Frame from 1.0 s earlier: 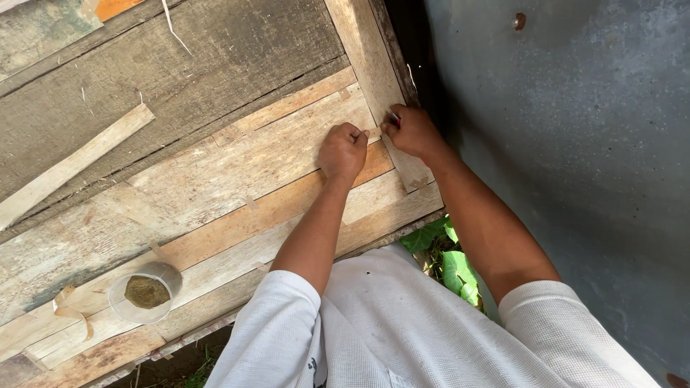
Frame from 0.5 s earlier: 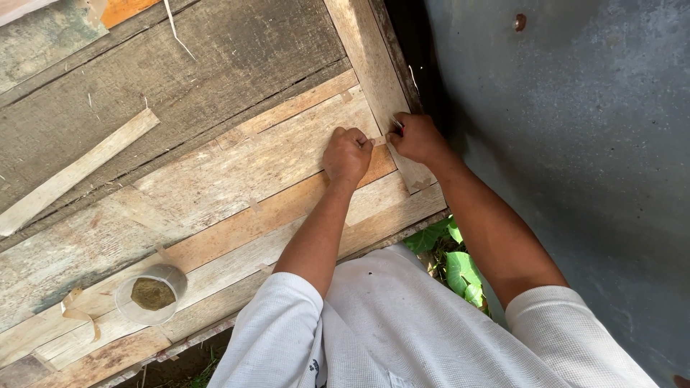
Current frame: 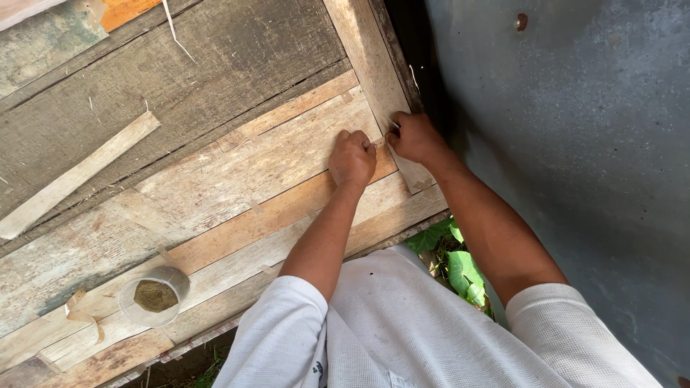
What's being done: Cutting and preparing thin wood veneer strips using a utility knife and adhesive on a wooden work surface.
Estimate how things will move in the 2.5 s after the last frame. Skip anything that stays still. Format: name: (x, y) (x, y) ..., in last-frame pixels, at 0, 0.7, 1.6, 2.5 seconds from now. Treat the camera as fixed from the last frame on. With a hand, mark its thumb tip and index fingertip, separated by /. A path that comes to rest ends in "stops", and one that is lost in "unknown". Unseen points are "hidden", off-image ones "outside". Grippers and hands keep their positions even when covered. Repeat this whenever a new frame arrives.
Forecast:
left hand: (375, 148)/(368, 150) (375, 145)/(361, 142) (376, 148)/(358, 140) (359, 156)/(351, 143)
right hand: (389, 137)/(392, 128) (386, 140)/(395, 116) (395, 132)/(396, 116) (396, 120)/(401, 118)

